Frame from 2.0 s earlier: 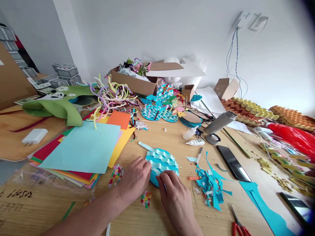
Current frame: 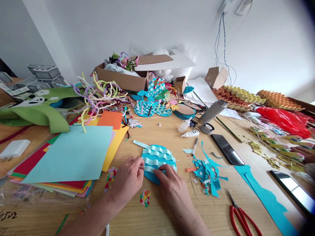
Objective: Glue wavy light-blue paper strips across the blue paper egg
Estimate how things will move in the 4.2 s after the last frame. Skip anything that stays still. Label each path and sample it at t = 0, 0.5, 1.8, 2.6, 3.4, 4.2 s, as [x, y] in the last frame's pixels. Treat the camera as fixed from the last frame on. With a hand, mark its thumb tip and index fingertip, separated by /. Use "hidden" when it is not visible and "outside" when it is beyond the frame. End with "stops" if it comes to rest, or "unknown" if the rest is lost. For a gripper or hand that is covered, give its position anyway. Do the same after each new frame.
left hand: [135, 168]/[143, 169] [135, 168]/[143, 169] [138, 168]/[147, 168] [140, 169]/[150, 169] [140, 169]/[150, 168] [147, 175]/[154, 177]

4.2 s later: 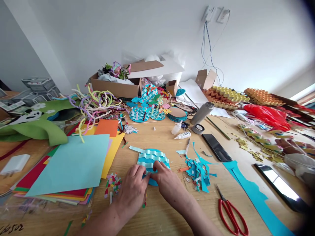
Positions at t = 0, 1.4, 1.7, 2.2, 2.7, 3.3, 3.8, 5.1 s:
light-blue paper strip: [149, 171] [151, 171] [151, 170] [156, 173] [156, 172] [157, 174] stops
left hand: [143, 178]/[149, 179] [143, 184]/[149, 182] [145, 182]/[150, 176] [146, 181]/[149, 176] [153, 174]/[149, 180] [151, 175]/[150, 179] [152, 176]/[152, 178] [151, 176]/[156, 171]
right hand: [155, 177]/[150, 180] [161, 174]/[152, 171] [161, 172]/[153, 170] [166, 176]/[161, 171] [162, 172]/[160, 169] [166, 172]/[164, 177] [163, 174]/[163, 179] [163, 172]/[163, 174]

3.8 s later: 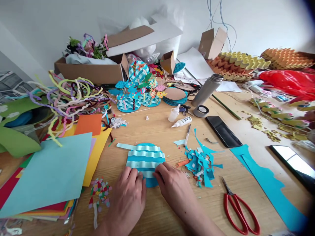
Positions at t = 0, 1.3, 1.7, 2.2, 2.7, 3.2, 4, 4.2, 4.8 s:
left hand: [142, 179]/[143, 178] [142, 178]/[147, 172] [142, 177]/[147, 177] [139, 178]/[147, 177] [133, 179]/[140, 180] [134, 180]/[142, 179] [133, 195]/[149, 175] stops
right hand: [157, 172]/[157, 178] [157, 171]/[155, 174] [152, 182]/[156, 180] [159, 182]/[152, 181] [159, 183]/[149, 180] [156, 185]/[147, 179] [155, 185]/[148, 181] [156, 185]/[148, 180] [160, 181]/[151, 177]

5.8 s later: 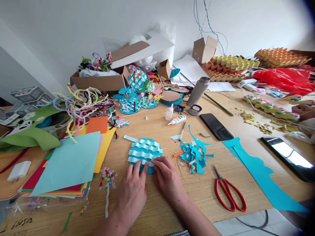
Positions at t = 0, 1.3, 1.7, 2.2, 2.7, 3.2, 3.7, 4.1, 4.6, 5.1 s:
right hand: [156, 165]/[149, 162] [157, 166]/[149, 163] [157, 166]/[149, 163] [157, 167]/[149, 163] [157, 168]/[150, 163] [157, 168]/[150, 164] [158, 167]/[151, 162] [158, 166]/[152, 161] [162, 161]/[159, 158] [161, 164]/[160, 158]

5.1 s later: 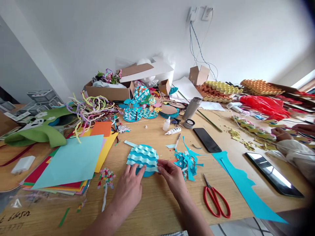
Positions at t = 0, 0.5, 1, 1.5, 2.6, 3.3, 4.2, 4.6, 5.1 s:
left hand: [136, 181]/[146, 166] [146, 173]/[149, 171] [146, 170]/[149, 171] [144, 172]/[149, 171] [144, 172]/[149, 171] [143, 172]/[150, 168] [140, 171]/[148, 164] [141, 172]/[150, 165] [143, 173]/[152, 168]

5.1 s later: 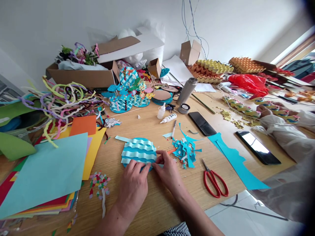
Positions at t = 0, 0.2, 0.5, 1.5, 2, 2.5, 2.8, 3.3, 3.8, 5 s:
left hand: [142, 171]/[151, 164] [142, 172]/[151, 164] [141, 173]/[150, 164] [139, 172]/[147, 157] [138, 171]/[146, 156] [139, 172]/[147, 158] [139, 172]/[146, 158] [139, 172]/[146, 157] [138, 172]/[145, 157] [113, 145]/[113, 140]
right hand: [155, 163]/[155, 154] [154, 163]/[155, 153] [154, 163]/[154, 153] [155, 162]/[155, 153] [161, 176]/[151, 165] [155, 178]/[150, 167] [155, 177]/[149, 167] [162, 179]/[151, 164] [159, 177]/[150, 166] unknown

